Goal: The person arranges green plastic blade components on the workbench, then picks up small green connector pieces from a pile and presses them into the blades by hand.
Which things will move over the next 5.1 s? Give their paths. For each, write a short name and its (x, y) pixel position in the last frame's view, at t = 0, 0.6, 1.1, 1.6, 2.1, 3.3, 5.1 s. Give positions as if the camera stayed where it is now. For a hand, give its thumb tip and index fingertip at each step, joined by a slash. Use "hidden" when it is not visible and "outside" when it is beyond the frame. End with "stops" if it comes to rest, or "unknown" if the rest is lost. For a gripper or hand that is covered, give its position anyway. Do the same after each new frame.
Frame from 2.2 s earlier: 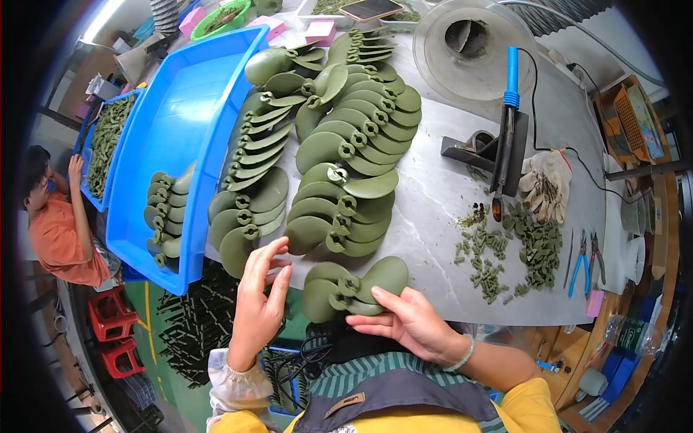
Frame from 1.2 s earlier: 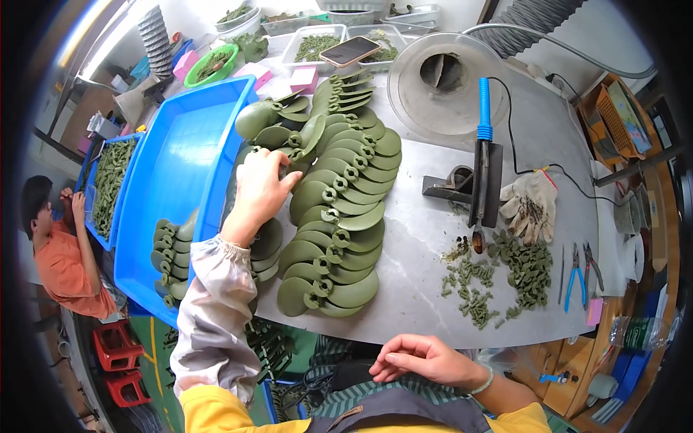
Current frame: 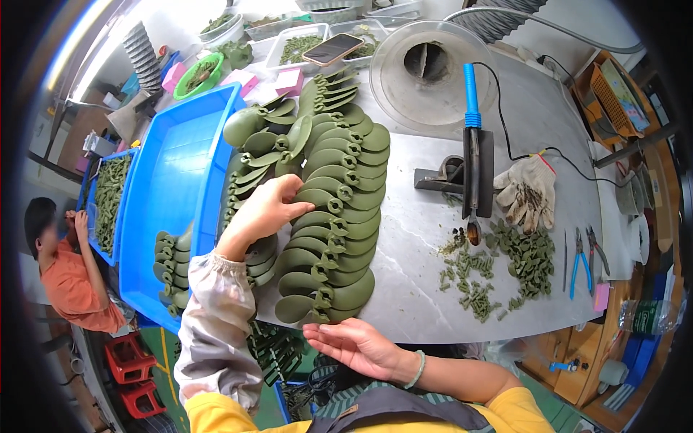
stack of green propeller blades: (342, 193) (345, 183) (250, 194) (397, 312) (402, 310) (401, 312) hidden
small green plastic piece: hidden hidden hidden hidden hidden (511, 304) (475, 233)
left hand: (309, 209)/(300, 192) (298, 186)/(304, 167) (191, 224)/(193, 196) (333, 325)/(333, 296) (342, 325)/(339, 299) (347, 329)/(343, 301) unknown
right hand: (326, 326)/(311, 328) (316, 309)/(299, 305) (315, 289)/(297, 289) (532, 296)/(543, 282) (518, 293)/(526, 282) (510, 311)/(518, 302) (483, 243)/(487, 231)

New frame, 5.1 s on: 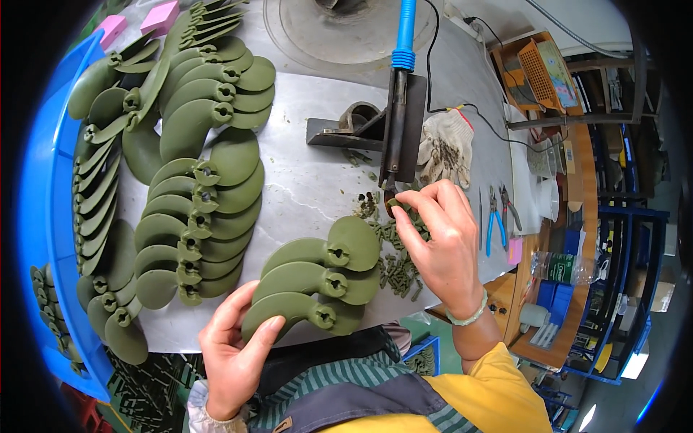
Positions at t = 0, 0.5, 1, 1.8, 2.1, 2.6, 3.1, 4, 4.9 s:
stack of green propeller blades: hidden (331, 282) (332, 282) (334, 283) (335, 283) (319, 314) (313, 346) (259, 311) (245, 292)
small green plastic piece: (394, 202) (392, 201) (382, 213) (363, 237) (356, 243) hidden hidden hidden hidden

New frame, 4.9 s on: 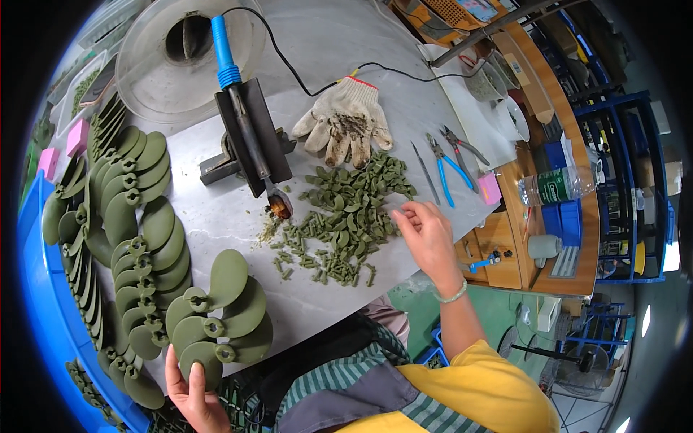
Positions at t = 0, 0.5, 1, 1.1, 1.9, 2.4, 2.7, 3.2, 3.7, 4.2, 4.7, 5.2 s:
stack of green propeller blades: (213, 326) (221, 307) (222, 291) (221, 289) (223, 271) (223, 270) (224, 270) (225, 271) (226, 270) (224, 271) (221, 273) (220, 283)
small green plastic piece: hidden (403, 219) (387, 211) (376, 213) (287, 204) (284, 203) (284, 202) (283, 202) (276, 206) (221, 258) (218, 260) hidden
left hand: (192, 367)/(172, 341) (203, 357)/(181, 331) (209, 346)/(182, 320) (209, 343)/(180, 319) (210, 329)/(179, 305) (212, 328)/(180, 304) (212, 328)/(182, 302) (213, 328)/(182, 302) (218, 329)/(183, 303) unknown
right hand: (401, 215)/(406, 209) (408, 224)/(410, 217) (395, 216)/(388, 200) (385, 221)/(376, 203) (301, 210)/(298, 197) (297, 210)/(296, 195) (298, 210)/(297, 195) (298, 208)/(295, 194) (288, 214)/(285, 200) (240, 259)/(225, 247) (239, 262)/(231, 245) (380, 231)/(378, 223)

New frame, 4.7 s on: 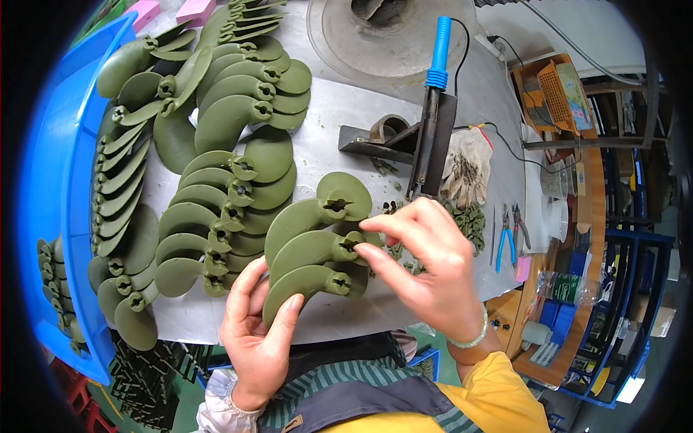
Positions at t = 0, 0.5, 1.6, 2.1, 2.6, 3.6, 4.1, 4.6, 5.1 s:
stack of green propeller blades: (332, 246) (308, 252) (295, 252) (292, 250) (290, 249) (283, 252) (307, 237) (311, 231) (319, 219)
small green plastic piece: hidden hidden hidden hidden hidden (459, 245) (474, 244) (461, 239) (424, 219)
left hand: (296, 302)/(261, 256) (266, 306)/(233, 262) (254, 306)/(226, 265) (252, 306)/(224, 264) (249, 305)/(222, 263) (250, 306)/(216, 267) (269, 301)/(236, 259) (277, 300)/(240, 259) (289, 287)/(248, 248)
right hand: (379, 248)/(384, 230) (457, 269)/(457, 261) (467, 252)/(470, 243) (464, 251)/(467, 242) (471, 251)/(475, 250) (460, 251)/(465, 246) (473, 249)/(476, 243) (464, 249)/(468, 236) (430, 230)/(436, 218)

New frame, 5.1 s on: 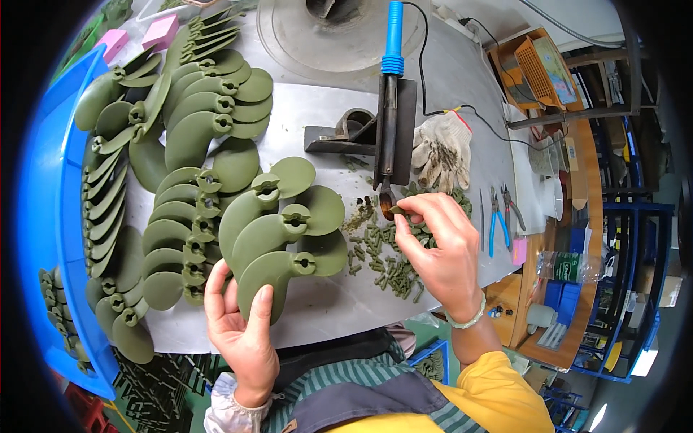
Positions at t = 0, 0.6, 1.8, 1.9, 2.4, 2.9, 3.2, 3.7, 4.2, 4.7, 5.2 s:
stack of green propeller blades: (290, 222) (286, 217) (286, 217) (284, 220) (277, 222) (271, 224) (275, 237) (322, 361) (294, 390) (216, 370) (195, 313)
small green plastic piece: (396, 210) (389, 205) (388, 204) (387, 203) (320, 248) (310, 249) hidden hidden hidden hidden hidden
left hand: (266, 292)/(225, 256) (265, 288)/(227, 252) (267, 288)/(228, 251) (267, 289)/(228, 252) (275, 288)/(234, 251) (274, 287)/(233, 251) (260, 302)/(225, 265) (255, 351)/(237, 304) (288, 325)/(276, 287) (137, 338)/(126, 311) (110, 226)/(107, 193)

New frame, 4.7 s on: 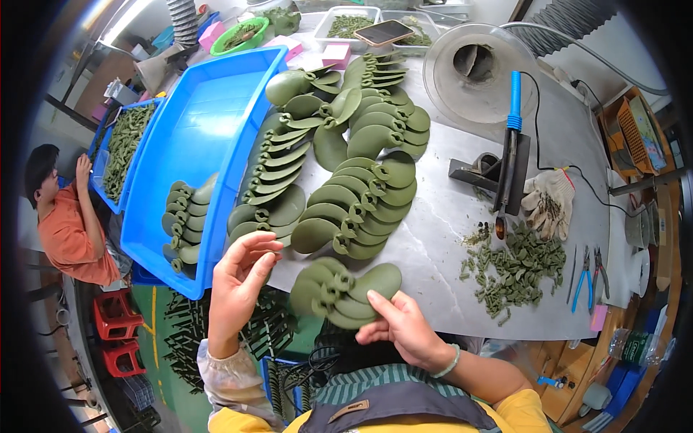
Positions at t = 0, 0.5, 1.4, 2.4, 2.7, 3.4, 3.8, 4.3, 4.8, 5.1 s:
stack of green propeller blades: (338, 294) (344, 250) (353, 240) (366, 235) stops
stack of green propeller blades: (397, 127) (397, 127) (396, 133) (382, 254) (409, 279) (392, 273) (393, 275) (394, 277) (393, 277) hidden
left hand: (272, 256)/(274, 235) (292, 174)/(294, 152) (367, 140)/(364, 126) (318, 257)/(318, 218) (371, 291)/(369, 263) (355, 285)/(356, 264) stops
right hand: (372, 294)/(362, 304) (380, 255)/(368, 264) (376, 258)/(359, 269) (390, 304)/(373, 306) (451, 342)/(435, 344) (531, 303)/(537, 300) (537, 301)/(543, 296) (543, 299)/(545, 288) stops

